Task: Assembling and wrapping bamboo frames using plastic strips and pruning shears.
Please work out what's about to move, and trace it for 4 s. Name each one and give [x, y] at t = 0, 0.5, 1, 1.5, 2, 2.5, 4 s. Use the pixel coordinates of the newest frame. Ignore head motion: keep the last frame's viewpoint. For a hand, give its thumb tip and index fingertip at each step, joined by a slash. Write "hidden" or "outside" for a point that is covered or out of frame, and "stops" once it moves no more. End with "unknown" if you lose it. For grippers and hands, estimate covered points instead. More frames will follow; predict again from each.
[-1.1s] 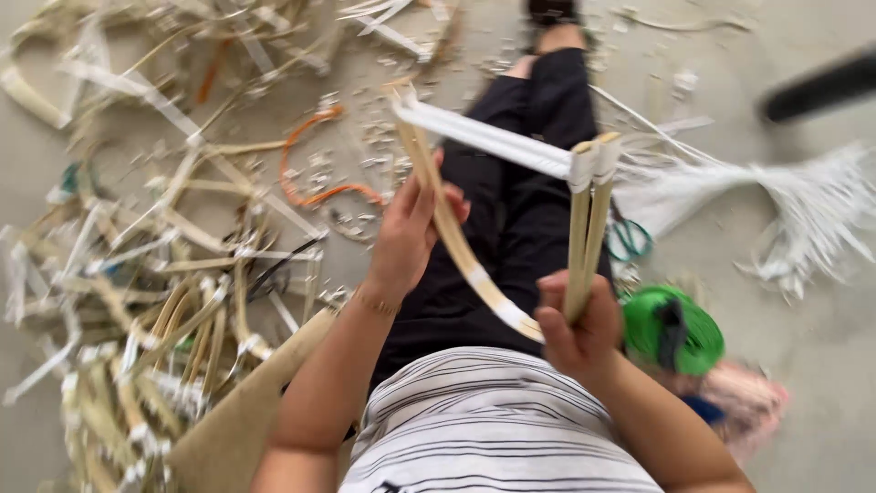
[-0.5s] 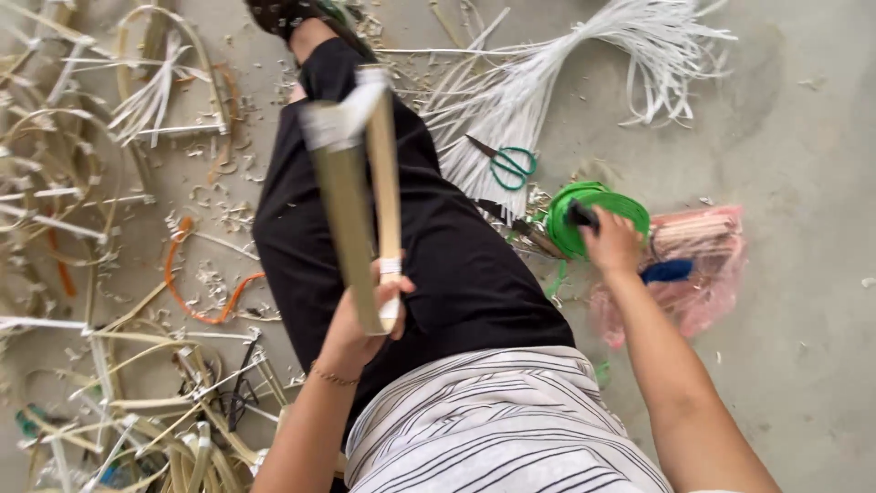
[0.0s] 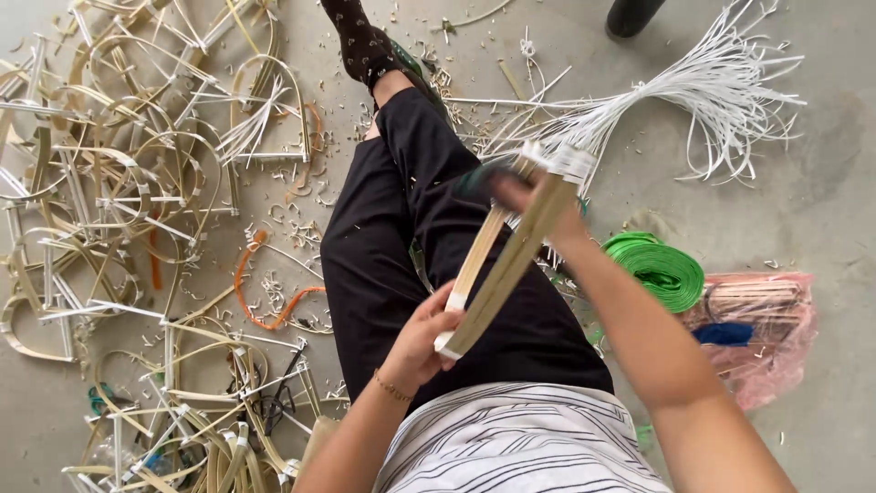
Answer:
curved bamboo frame with white wrapping: [509, 246] [488, 241] [504, 206] [533, 232] [495, 223] [427, 200] [398, 259]
dark gray and green sanding pad: [485, 181] [447, 257] [461, 212] [466, 185] [432, 259] [453, 194] [589, 235]
left hand: [461, 309]/[467, 276] [455, 304]/[467, 273] [398, 282]/[424, 252] [454, 303]/[461, 273] [446, 300]/[458, 277] [418, 286]/[438, 276] [410, 265]/[411, 262]
right hand: [499, 184]/[504, 179] [449, 268]/[454, 250] [482, 238]/[476, 232] [478, 192]/[498, 189] [441, 245]/[460, 202] [439, 195]/[440, 176] [587, 243]/[597, 236]

